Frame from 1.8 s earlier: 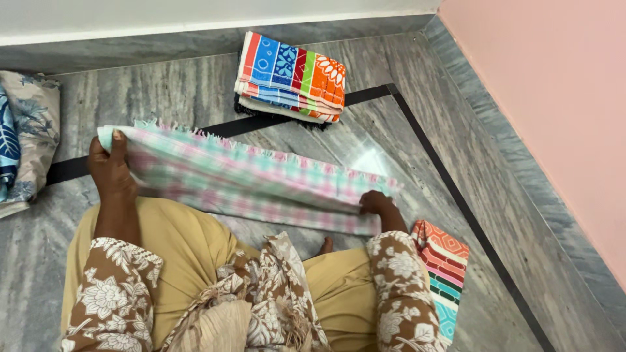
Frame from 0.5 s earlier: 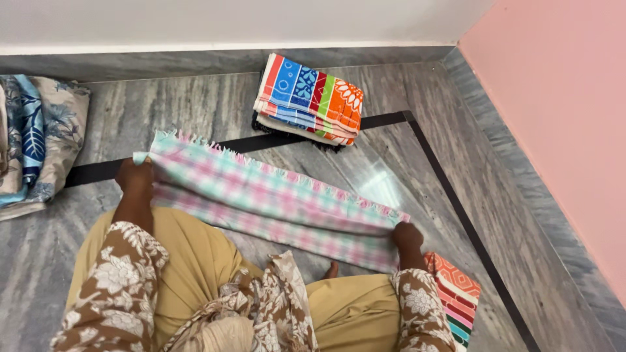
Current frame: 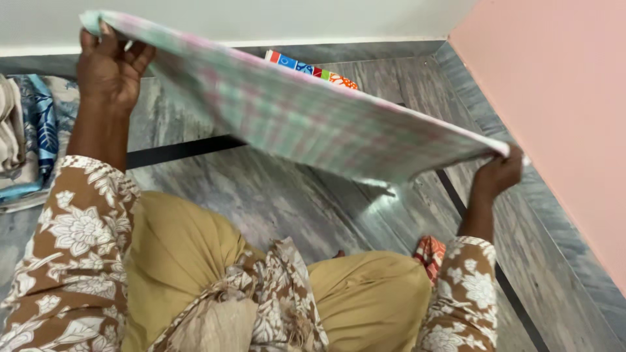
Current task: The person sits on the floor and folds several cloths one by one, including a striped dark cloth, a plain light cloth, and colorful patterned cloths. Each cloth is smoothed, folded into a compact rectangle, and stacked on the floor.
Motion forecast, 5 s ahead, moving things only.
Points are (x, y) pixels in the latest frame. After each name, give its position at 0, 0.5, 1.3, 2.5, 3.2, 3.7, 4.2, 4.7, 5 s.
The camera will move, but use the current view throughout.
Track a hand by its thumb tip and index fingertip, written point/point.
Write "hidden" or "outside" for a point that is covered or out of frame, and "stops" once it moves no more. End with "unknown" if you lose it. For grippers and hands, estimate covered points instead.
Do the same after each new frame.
pastel pink and green plaid cloth: (298, 119) (282, 145) (282, 179) (283, 174) (278, 176) stops
left hand: (107, 34)/(105, 23) (111, 119)/(114, 111) (152, 130)/(152, 132) (233, 162)/(230, 141) (203, 194)/(184, 150) (242, 161)/(224, 141) (246, 177)/(236, 160) (202, 154)/(179, 141) (274, 180)/(276, 163)
right hand: (502, 154)/(497, 150) (453, 199)/(451, 192) (419, 198)/(421, 195) (346, 192)/(366, 174) (370, 232)/(391, 211) (361, 188)/(386, 180) (298, 196)/(308, 180) (361, 194)/(381, 196) (283, 188)/(289, 172)

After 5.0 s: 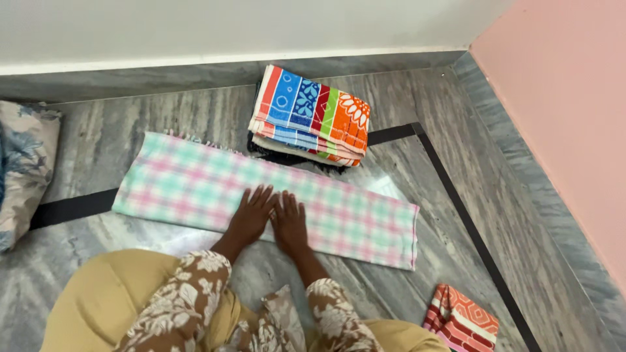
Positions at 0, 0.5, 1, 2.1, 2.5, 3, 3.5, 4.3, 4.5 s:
pastel pink and green plaid cloth: (272, 196) (264, 194) (273, 204) (263, 229) (242, 219) (256, 219) (272, 216) (282, 221) (285, 222)
left hand: (267, 205)/(270, 185) (197, 166)/(175, 146) (130, 181)/(82, 196) (154, 184)/(150, 176) (171, 178)/(168, 167) (191, 177)/(188, 162) (312, 245)/(307, 208) (268, 269)/(257, 249) (266, 268)/(257, 250)
right hand: (278, 213)/(285, 194) (371, 210)/(388, 200) (393, 235)/(420, 249) (370, 223)/(384, 217) (279, 227)/(297, 212) (255, 233)/(266, 216) (346, 211)/(313, 208) (323, 224)/(333, 209) (326, 238)/(336, 226)

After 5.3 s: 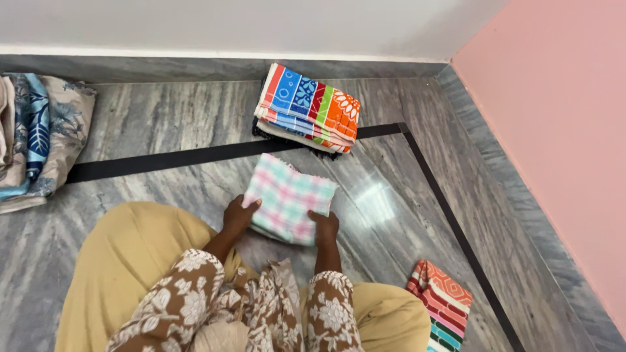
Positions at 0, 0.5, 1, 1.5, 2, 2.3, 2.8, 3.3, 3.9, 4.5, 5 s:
pastel pink and green plaid cloth: (290, 199) (322, 113) (322, 93) (316, 106) stops
orange and teal patterned striped cloth: (443, 311) (443, 311) (443, 311) (443, 311) (443, 311) (446, 278) (307, 213) (293, 207) (282, 189) (288, 192) (308, 202)
left hand: (260, 201)/(251, 199) (291, 114)/(277, 108) (293, 149)/(305, 115) (262, 191)/(267, 177) (267, 224)/(270, 213) (261, 228)/(263, 218) (259, 212)/(252, 196) (277, 231)/(263, 224) (270, 224)/(251, 222) (260, 228)/(255, 219) (277, 240)/(274, 213)
right hand: (310, 212)/(316, 209) (348, 130)/(352, 131) (307, 149)/(323, 121) (356, 215)/(371, 194) (414, 287)/(425, 286) (430, 265)/(438, 265) (322, 234)/(324, 211) (324, 225)/(351, 206) (288, 233)/(302, 208) (341, 207)/(348, 193) (379, 222)/(386, 219)

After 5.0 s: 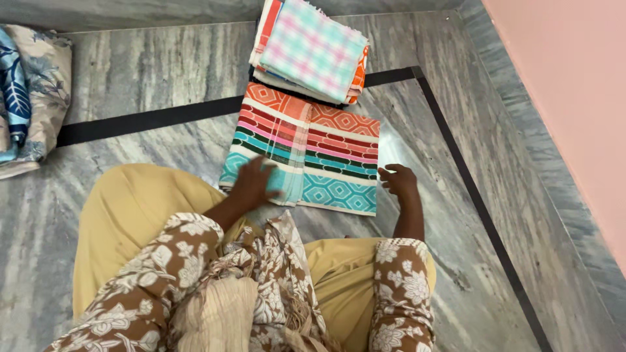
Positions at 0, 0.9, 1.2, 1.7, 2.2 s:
orange and teal patterned striped cloth: (305, 154) (274, 145) (274, 146) (278, 153) (274, 148)
left hand: (276, 193)/(271, 166) (189, 118)/(159, 110) (250, 149)/(217, 136) (206, 109)/(189, 91) (197, 140)/(166, 104)
right hand: (380, 173)/(387, 170) (362, 175)/(370, 179) (352, 180)/(362, 177) (319, 214)/(323, 184) (321, 209)/(325, 183)

